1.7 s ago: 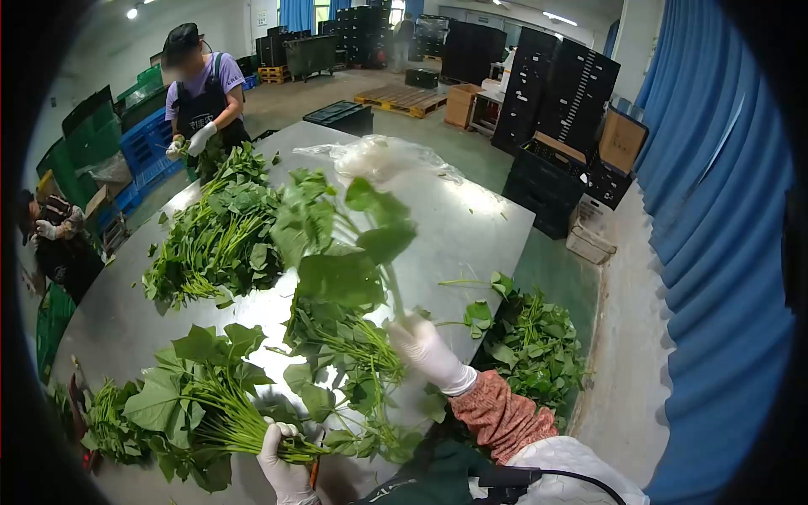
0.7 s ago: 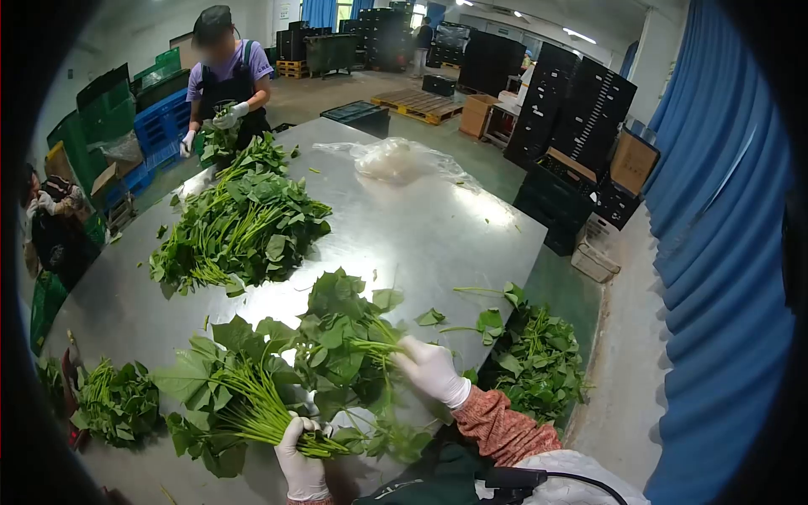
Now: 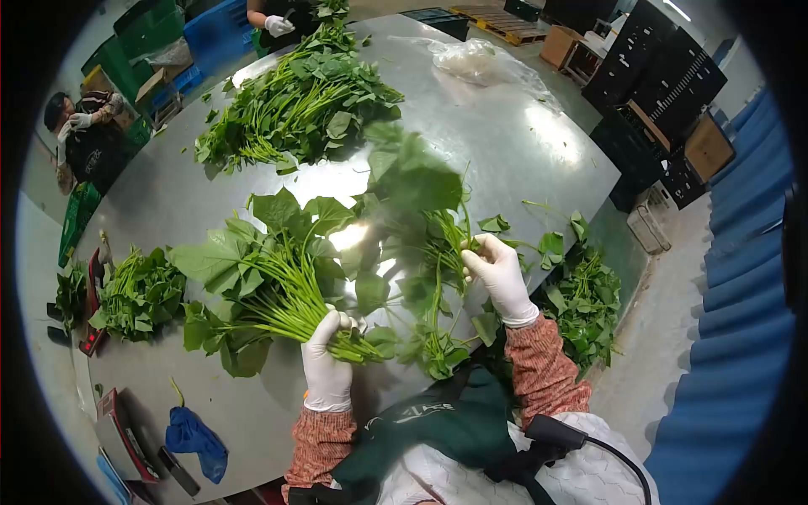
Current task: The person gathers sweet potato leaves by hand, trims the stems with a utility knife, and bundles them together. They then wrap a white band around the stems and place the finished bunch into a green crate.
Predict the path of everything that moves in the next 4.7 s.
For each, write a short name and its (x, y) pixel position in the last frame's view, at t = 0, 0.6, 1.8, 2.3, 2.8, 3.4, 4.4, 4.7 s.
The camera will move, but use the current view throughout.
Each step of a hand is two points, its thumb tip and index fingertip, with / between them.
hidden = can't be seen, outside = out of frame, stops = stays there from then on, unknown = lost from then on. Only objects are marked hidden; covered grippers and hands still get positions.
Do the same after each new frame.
large bunch of sweet potato leaves: (278, 290) (283, 297) (275, 293) (270, 296) (268, 298) (269, 303) (293, 305) (305, 292)
small bunch of sweet potato leaves: (423, 208) (397, 230) (431, 204) (427, 206) (421, 213) (412, 219) stops
left hand: (333, 314)/(332, 308) (359, 328)/(360, 320) (322, 318)/(323, 312) (314, 322)/(313, 316) (312, 324)/(309, 316) (315, 325)/(314, 316) (366, 329)/(361, 310) (348, 329)/(351, 324)
right hand: (465, 252)/(464, 250) (377, 350)/(369, 347) (492, 229)/(491, 225) (510, 202)/(507, 195) (509, 195)/(491, 199) (408, 287)/(397, 296) (383, 334)/(383, 322) (394, 355)/(385, 340)

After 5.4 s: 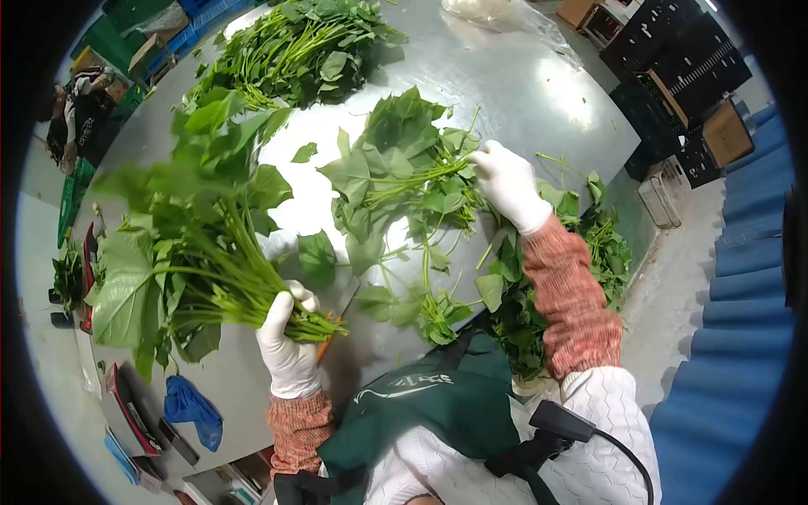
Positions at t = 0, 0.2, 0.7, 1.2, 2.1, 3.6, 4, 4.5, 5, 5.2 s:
large bunch of sweet potato leaves: (208, 259) (182, 271) (227, 253) (242, 255) (230, 261) (226, 265) (225, 253) (225, 254) (244, 262) (251, 267)
small bunch of sweet potato leaves: (407, 170) (403, 164) (394, 151) (406, 166) (406, 166) (406, 166) (414, 155) (403, 150) (417, 163) (417, 163)
left hand: (285, 297)/(281, 280) (273, 297)/(262, 282) (297, 287)/(292, 273) (324, 294)/(318, 279) (306, 292)/(306, 282) (301, 294)/(304, 280) (303, 295)/(300, 281) (303, 290)/(303, 276) (327, 299)/(316, 279) (335, 307)/(321, 285)
right hand: (478, 168)/(475, 164) (467, 158)/(465, 153) (436, 191)/(435, 165) (359, 295)/(362, 285) (401, 269)/(397, 284) (392, 266)/(393, 255) (465, 190)/(463, 196) (445, 220)/(442, 228) (363, 283)/(365, 304) (361, 302)/(365, 310)

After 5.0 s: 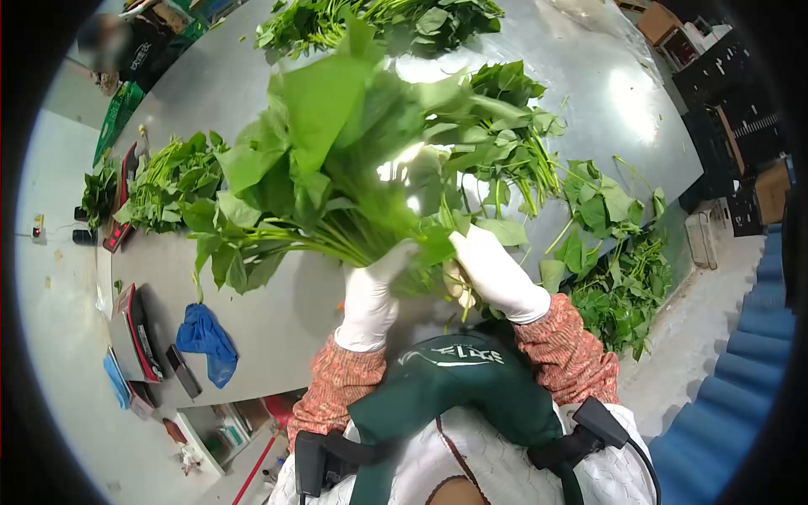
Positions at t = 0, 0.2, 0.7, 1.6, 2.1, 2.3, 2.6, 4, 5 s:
large bunch of sweet potato leaves: (322, 189) (327, 196) (269, 210) (290, 205) (320, 192) (324, 184) (319, 185) (333, 176) (272, 192)
left hand: (409, 246)/(399, 223) (414, 257)/(401, 230) (339, 231)/(334, 211) (366, 223)/(360, 214) (387, 240)/(393, 222) (387, 247)/(394, 231) (400, 250)/(397, 229) (419, 246)/(425, 231) (378, 285)/(395, 242)
right hand: (449, 237)/(444, 260) (441, 257)/(441, 266) (560, 194)/(559, 211) (545, 222)/(570, 206) (437, 254)/(425, 251) (437, 262)/(423, 267) (492, 226)/(511, 191) (479, 235)/(492, 198) (393, 286)/(397, 231)

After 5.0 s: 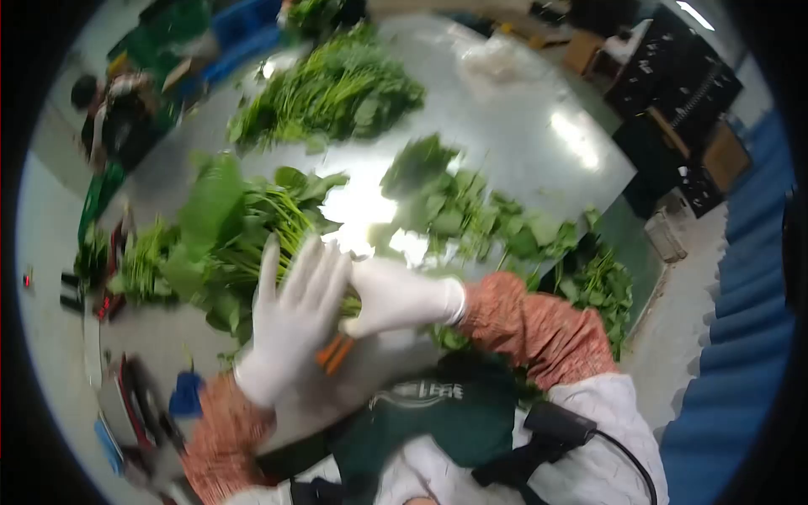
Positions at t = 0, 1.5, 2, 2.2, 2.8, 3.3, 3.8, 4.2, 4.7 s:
large bunch of sweet potato leaves: (259, 246) (391, 315) (499, 341) (494, 329) (381, 314) (174, 285) (205, 234) (190, 228) (190, 228)
orange utility knife: (336, 351) (544, 298) (570, 350) (581, 379) (556, 329) (500, 291) (470, 267) (375, 283) (296, 317)
left hand: (334, 304)/(338, 267) (429, 290)/(443, 267) (563, 335)/(556, 322) (555, 327)/(556, 309) (420, 278)/(404, 231) (172, 244)/(175, 240) (185, 221)/(175, 228) (159, 197)/(145, 206) (201, 261)/(189, 241)
right hand: (348, 313)/(347, 275) (526, 308)/(533, 280) (561, 358)/(570, 359) (575, 378)/(581, 381) (546, 329)/(551, 333) (492, 293)/(498, 294) (467, 274)/(473, 270) (375, 295)/(387, 287) (367, 315)/(360, 287)

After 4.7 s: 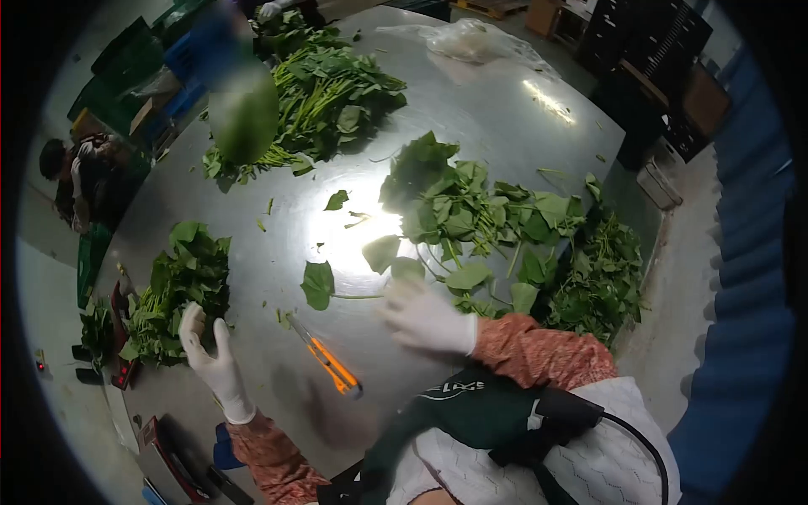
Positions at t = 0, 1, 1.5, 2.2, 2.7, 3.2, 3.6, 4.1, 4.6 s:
small bunch of sweet potato leaves: (439, 196) (461, 162) (423, 197) (385, 254) (338, 256) (379, 259) (374, 269) (299, 290) (320, 291)
left hand: (216, 323)/(198, 307) (359, 320)/(350, 304) (389, 245)/(389, 216) (381, 242)/(367, 218) (315, 256)/(293, 239) (367, 260)/(352, 241) (316, 254)/(331, 243) (252, 281)/(271, 274) (283, 279)/(304, 277)
right hand: (400, 336)/(387, 310) (484, 204)/(487, 190) (501, 243)/(482, 231) (475, 239)/(459, 246) (488, 256)/(480, 203) (424, 273)/(397, 226) (465, 271)/(455, 263) (517, 219)/(502, 194) (392, 281)/(361, 266)

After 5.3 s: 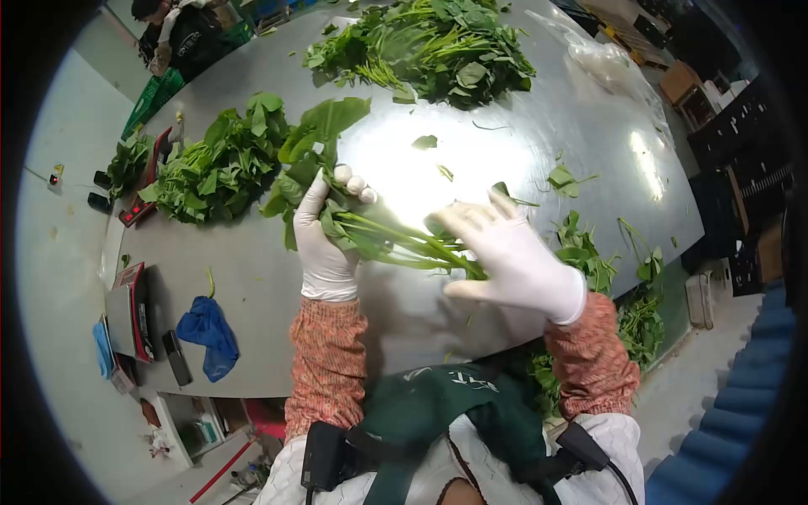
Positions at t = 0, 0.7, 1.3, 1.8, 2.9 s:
small bunch of sweet potato leaves: (343, 212) (414, 169) (457, 175) (452, 184) (203, 267)
left hand: (313, 175)/(334, 175) (462, 240)/(476, 227) (474, 255)/(481, 249) (477, 257)/(479, 247) (308, 214)/(310, 194)
right hand: (458, 277)/(455, 222) (445, 274)/(456, 248) (477, 231)/(480, 231) (475, 241)/(485, 231) (436, 291)/(444, 255)

